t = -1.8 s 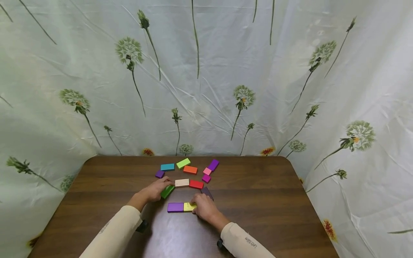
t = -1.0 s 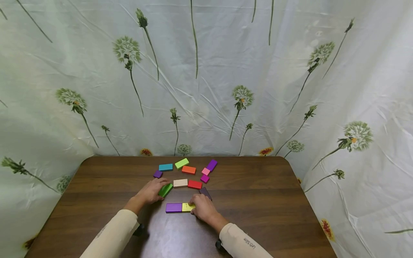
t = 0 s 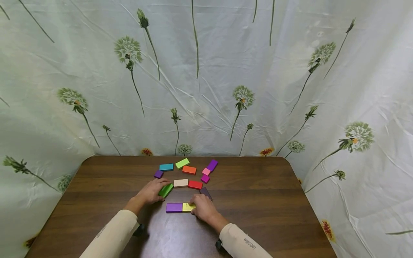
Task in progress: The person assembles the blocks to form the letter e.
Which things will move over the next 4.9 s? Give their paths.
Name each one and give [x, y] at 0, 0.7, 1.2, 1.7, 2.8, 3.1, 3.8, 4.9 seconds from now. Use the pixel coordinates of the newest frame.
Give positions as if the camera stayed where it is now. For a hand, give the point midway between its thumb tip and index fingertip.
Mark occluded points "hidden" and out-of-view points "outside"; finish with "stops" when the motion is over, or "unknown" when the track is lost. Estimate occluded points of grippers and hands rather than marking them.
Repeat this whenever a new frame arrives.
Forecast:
teal rectangular block: [166, 167] [168, 167] [170, 167] [164, 165] [154, 202] stops
left hand: [165, 193] [166, 170] [163, 169] [159, 168] [152, 203] [155, 208] stops

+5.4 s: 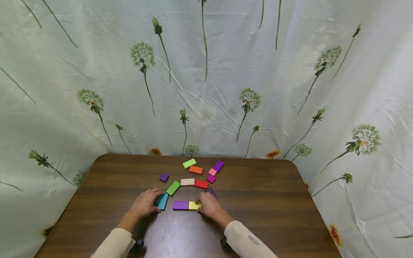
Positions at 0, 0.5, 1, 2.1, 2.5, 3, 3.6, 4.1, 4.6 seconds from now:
small magenta square block: [211, 179] [211, 179] [211, 179] [211, 178] [212, 178] [204, 183] [186, 192] [172, 198] [169, 202]
right hand: [194, 208] [194, 208] [201, 193] [210, 181] [211, 180] [203, 185] [185, 194] [171, 201] [166, 205]

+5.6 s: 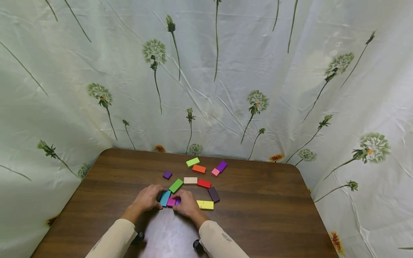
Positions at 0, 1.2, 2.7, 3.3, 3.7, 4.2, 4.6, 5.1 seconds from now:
left hand: [162, 201] [162, 201] [162, 201] [163, 201] [163, 201] [162, 201] [162, 192] [183, 176]
right hand: [169, 205] [173, 204] [194, 207] stops

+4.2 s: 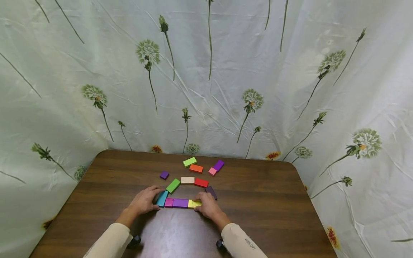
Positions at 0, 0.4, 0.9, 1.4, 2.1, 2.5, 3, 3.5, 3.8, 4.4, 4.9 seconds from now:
lime green rectangular block: [190, 161] [190, 161] [190, 161] [192, 162] [192, 163] [186, 162] [174, 174] [161, 207] [161, 216] stops
left hand: [159, 201] [159, 192] [180, 176] [188, 163] [190, 163] [184, 163] [172, 177] [161, 207] [159, 218] [155, 222] [153, 220]

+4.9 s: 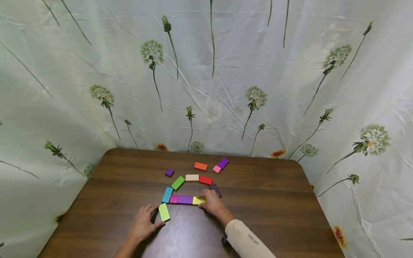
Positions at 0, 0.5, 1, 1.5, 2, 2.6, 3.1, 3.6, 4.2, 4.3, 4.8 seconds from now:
orange rectangular block: [201, 166] [201, 166] [201, 166] [201, 166] [201, 166] [201, 166] [203, 167] [202, 167] [194, 169] [190, 171] [180, 189]
left hand: [159, 216] [159, 216] [158, 216] [157, 213] [176, 178] [202, 164] [202, 167] [200, 168] [193, 171] [190, 173] [179, 192]

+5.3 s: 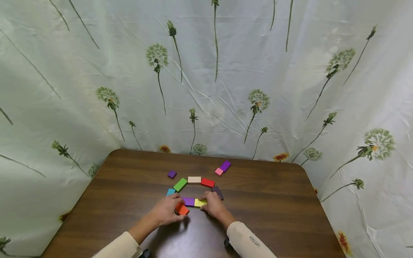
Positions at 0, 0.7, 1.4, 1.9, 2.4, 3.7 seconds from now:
orange rectangular block: [183, 210] [188, 226] [188, 231] [181, 232] [179, 230] [179, 229]
left hand: [182, 213] [187, 231] [184, 231] [178, 233] stops

